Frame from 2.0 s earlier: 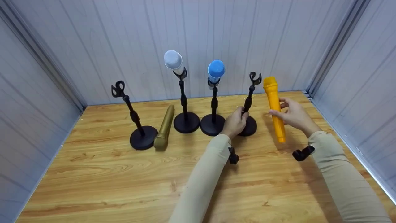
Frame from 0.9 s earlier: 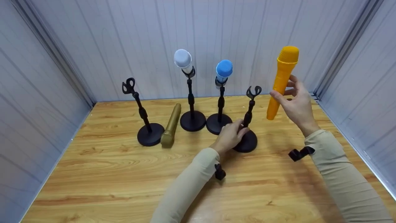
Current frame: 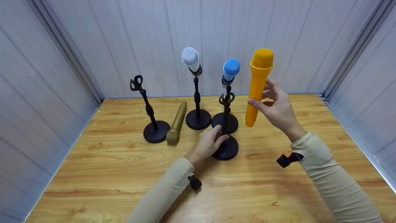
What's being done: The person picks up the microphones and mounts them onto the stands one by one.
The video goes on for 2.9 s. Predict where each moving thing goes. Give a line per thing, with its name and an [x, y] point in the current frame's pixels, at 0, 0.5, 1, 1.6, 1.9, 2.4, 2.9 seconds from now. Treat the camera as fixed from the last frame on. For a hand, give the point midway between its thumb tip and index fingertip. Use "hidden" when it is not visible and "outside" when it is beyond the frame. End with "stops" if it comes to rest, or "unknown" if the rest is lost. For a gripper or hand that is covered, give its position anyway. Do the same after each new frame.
orange microphone: [257, 86] [253, 87] [251, 86] [253, 81] [259, 73] [261, 68] [252, 69]
left hand: [224, 134] [217, 132] [226, 115] [226, 115] [227, 111] [227, 109] [226, 108]
right hand: [251, 88] [246, 91] [244, 90] [246, 86] [249, 78] [250, 71] [239, 72]

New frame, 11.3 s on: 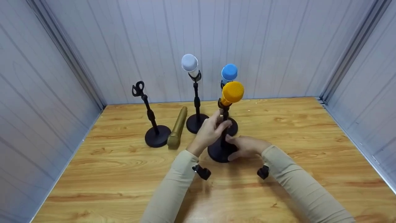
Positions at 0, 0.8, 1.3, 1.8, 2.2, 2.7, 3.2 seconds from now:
orange microphone: [230, 95] [230, 95] [231, 95] [232, 95] [232, 95] [231, 95] [221, 98]

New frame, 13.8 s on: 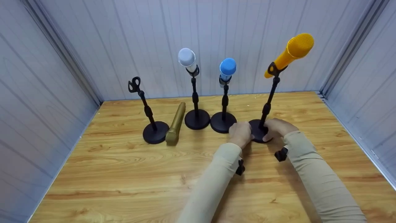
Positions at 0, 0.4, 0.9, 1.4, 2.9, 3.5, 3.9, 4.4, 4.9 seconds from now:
left hand: [250, 134] [250, 131] [251, 131] [250, 131] [185, 130] [163, 130] [157, 135] stops
right hand: [259, 132] [261, 129] [261, 126] [262, 128] [232, 121] [198, 122] [176, 124] [170, 128] [171, 129]

